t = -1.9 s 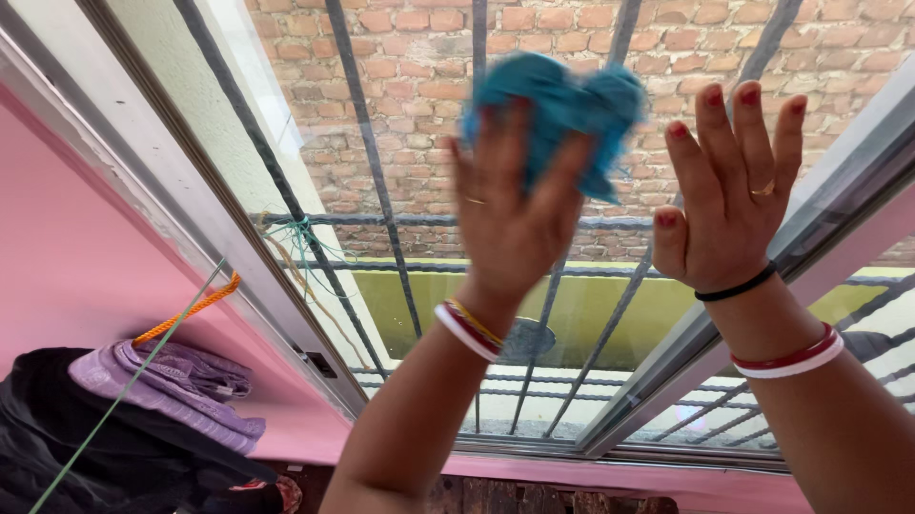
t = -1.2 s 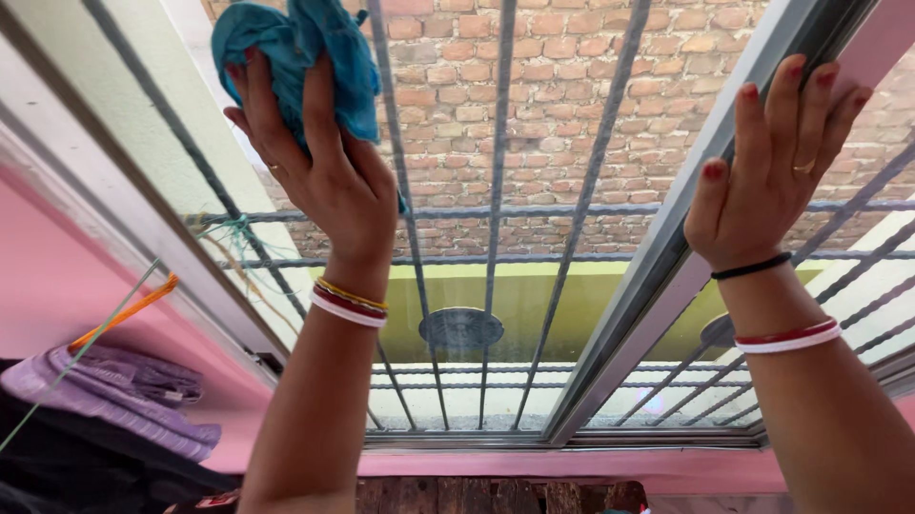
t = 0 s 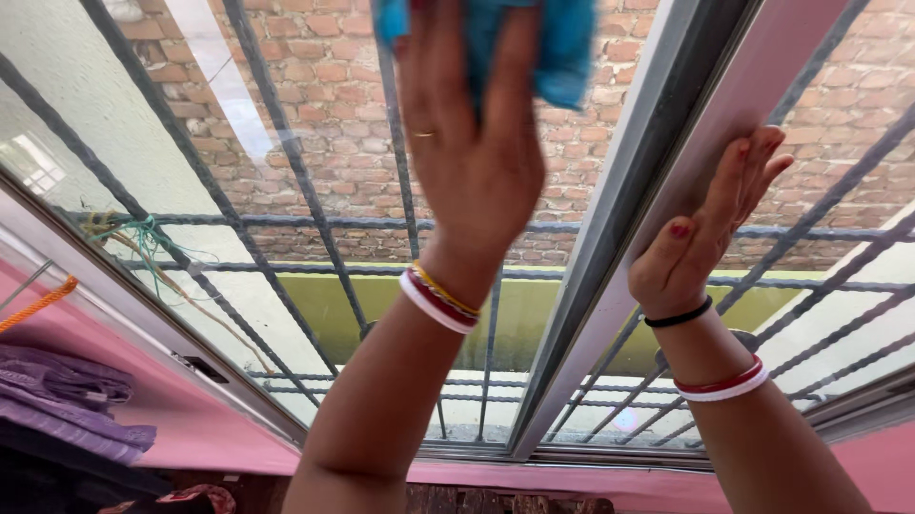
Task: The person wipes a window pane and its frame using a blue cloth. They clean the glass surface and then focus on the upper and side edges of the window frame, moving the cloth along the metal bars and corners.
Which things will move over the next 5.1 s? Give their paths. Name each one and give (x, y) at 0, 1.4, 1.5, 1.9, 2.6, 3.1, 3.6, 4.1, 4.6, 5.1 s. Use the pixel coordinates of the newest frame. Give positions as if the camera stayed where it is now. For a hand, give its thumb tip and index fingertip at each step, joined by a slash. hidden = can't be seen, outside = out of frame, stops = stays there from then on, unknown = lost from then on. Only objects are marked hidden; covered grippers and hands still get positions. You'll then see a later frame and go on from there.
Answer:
blue cloth: (493, 40) (579, 251) (534, 241) (352, 86) (298, 129) (433, 201) (128, 102) (353, 191) (512, 121) (629, 21)
left hand: (513, 64)/outside (550, 274)/(589, 267) (513, 250)/(555, 251) (422, 140)/(385, 85) (302, 157)/(316, 136) (434, 229)/(458, 209) (150, 137)/(163, 114) (354, 223)/(370, 205) (439, 143)/(509, 126) (421, 51)/outside
right hand: (686, 216)/(740, 140) (675, 247)/(676, 203) (665, 238)/(662, 204) (595, 205)/(604, 142) (535, 171)/(544, 110) (479, 164)/(477, 104) (376, 171)/(345, 113) (387, 164)/(364, 108) (490, 155)/(548, 109) (598, 66)/outside

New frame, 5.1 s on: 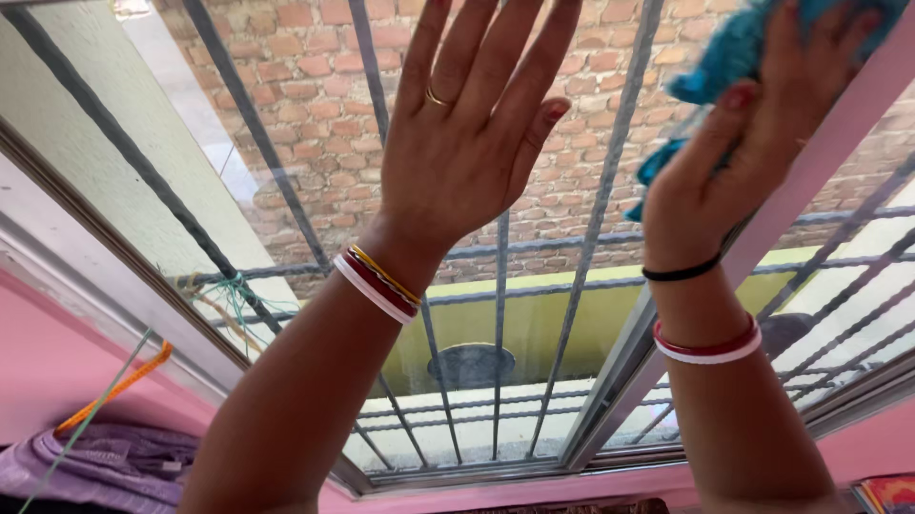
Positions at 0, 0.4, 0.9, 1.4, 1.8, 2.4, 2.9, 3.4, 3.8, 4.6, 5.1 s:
blue cloth: (765, 50) (668, 90) (574, 11) outside outside (752, 59) (557, 49) (443, 63) (356, 73) (227, 38) outside
left hand: (562, 96)/(564, 5) (526, 70)/(537, 11) (530, 65)/(531, 13) (527, 54)/(515, 49) (525, 52)/(513, 38) (456, 69)/(464, 11) (268, 72)/outside (209, 74)/(181, 7) (152, 131)/(112, 21) (85, 136)/(19, 42) (12, 167)/outside
right hand: (728, 95)/(763, 23) (633, 139)/(636, 83) (536, 64)/outside (862, 18)/outside (817, 7)/outside (761, 35)/outside (542, 19)/outside unknown

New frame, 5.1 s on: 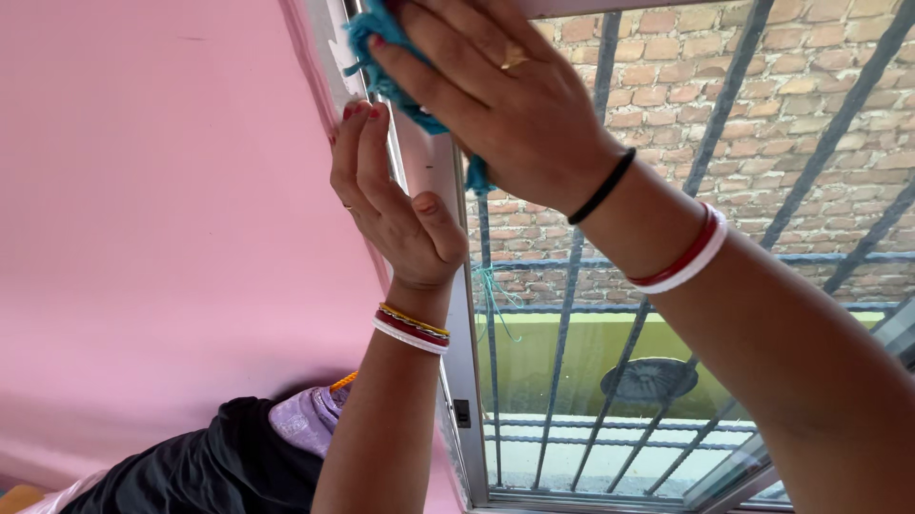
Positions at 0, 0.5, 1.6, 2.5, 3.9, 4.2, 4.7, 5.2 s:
blue cloth: (403, 71) (423, 95) (551, 177) (569, 171) outside (736, 189) outside (743, 208)
left hand: (421, 191)/(375, 111) (422, 226)/(335, 125) (464, 207)/(425, 119) (515, 149)/(501, 91) (726, 109)/(713, 38) (726, 111)/(721, 41) (813, 81)/(782, 12) (816, 72)/outside
right hand: (442, 100)/(396, 43) (457, 160)/(406, 120) (536, 257)/(502, 216) (573, 208)/(545, 193) outside (711, 235)/(714, 200) outside (743, 249)/(731, 226)

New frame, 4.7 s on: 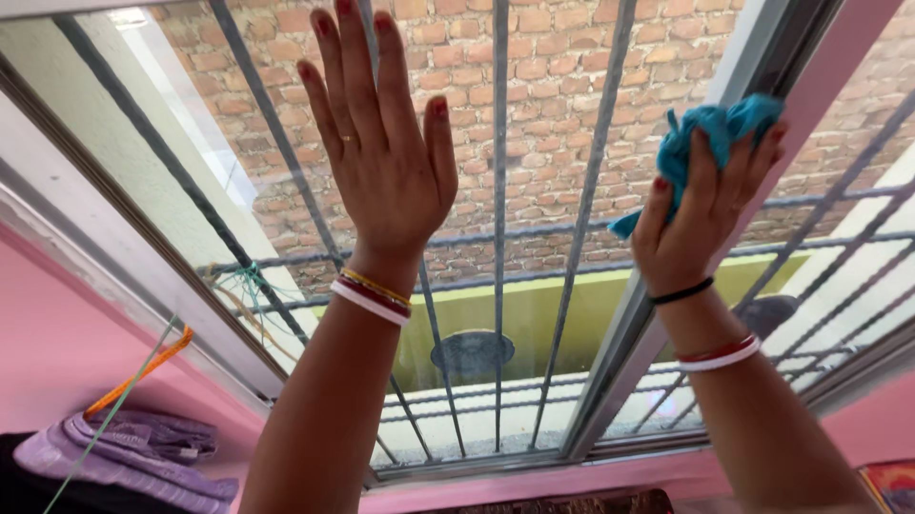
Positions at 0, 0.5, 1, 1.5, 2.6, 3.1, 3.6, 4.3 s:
blue cloth: (711, 146) (462, 210) (761, 22) (601, 14) (721, 86) (417, 213) (637, 120) (283, 209)
left hand: (433, 93)/(384, 25) (429, 85)/(387, 13) (427, 97)/(383, 20) (419, 96)/(373, 20) (356, 122)/(343, 55) (342, 145)/(304, 64) (125, 148)/(50, 88) (42, 178)/outside
right hand: (664, 176)/(693, 127) (472, 248)/(447, 228) (679, 70)/outside (646, 55)/(606, 5) (675, 128)/(690, 74) (422, 238)/(411, 215) (556, 153)/(572, 109) (289, 231)/(263, 214)

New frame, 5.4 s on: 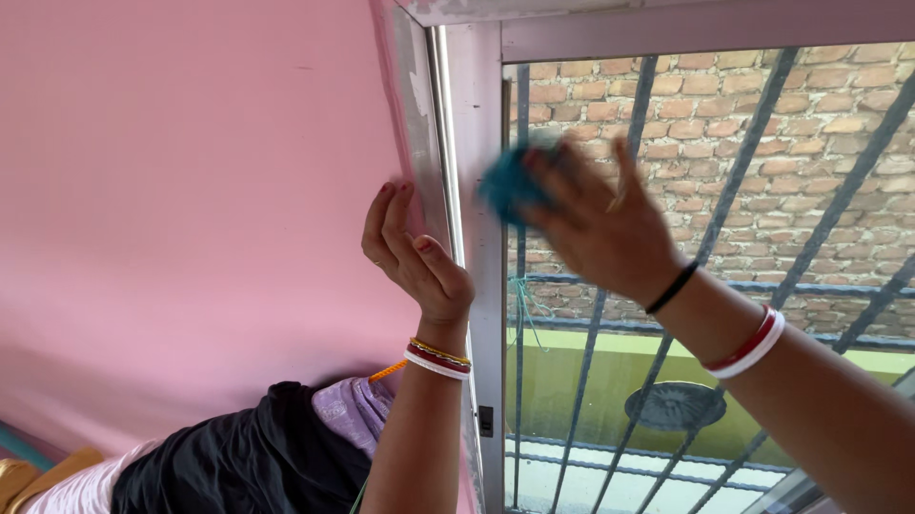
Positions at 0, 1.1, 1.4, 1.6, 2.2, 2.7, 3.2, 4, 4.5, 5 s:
blue cloth: (522, 183) (828, 63) (599, 88) (829, 64) outside outside outside outside outside outside
left hand: (418, 238)/(402, 186) (537, 208)/(548, 162) (540, 205)/(546, 162) (629, 183)/(622, 149) outside outside outside outside outside outside
right hand: (534, 237)/(508, 209) (733, 137)/(785, 67) (607, 156)/(603, 121) (803, 128)/(798, 86) outside outside outside outside outside outside

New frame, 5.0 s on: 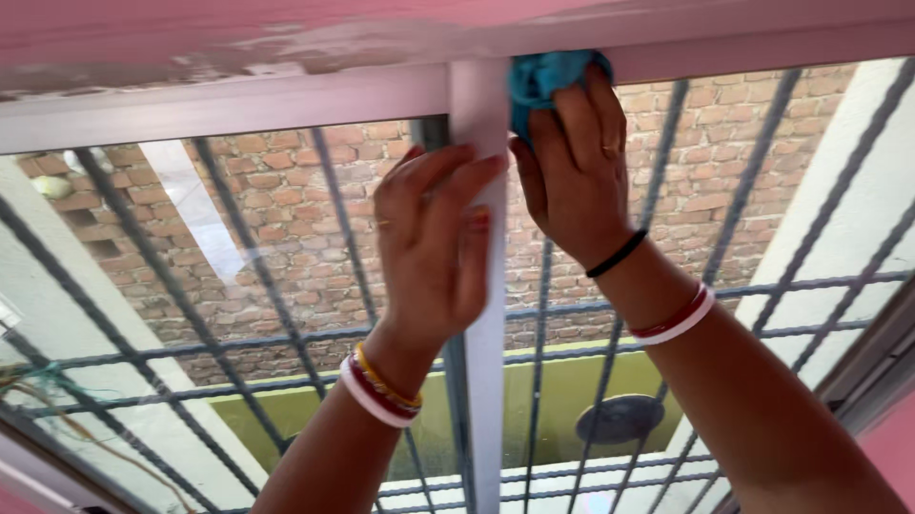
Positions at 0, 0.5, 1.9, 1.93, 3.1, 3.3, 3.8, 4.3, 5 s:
blue cloth: (555, 83) outside outside outside outside (790, 110) outside (683, 64) (807, 40)
left hand: (468, 203)/(485, 161) (548, 148)/(560, 74) (751, 171)/(809, 104) (753, 172)/(812, 103) (735, 143)/(778, 78) (718, 135)/(764, 73) (629, 111)/(626, 37) (614, 110)/(587, 40) (621, 101)/(598, 34)
right hand: (530, 134)/(537, 115) (886, 75)/outside outside outside (871, 128)/(904, 76) (763, 155)/(765, 130) (846, 63)/outside (683, 101)/(668, 74) (783, 87)/(798, 47)

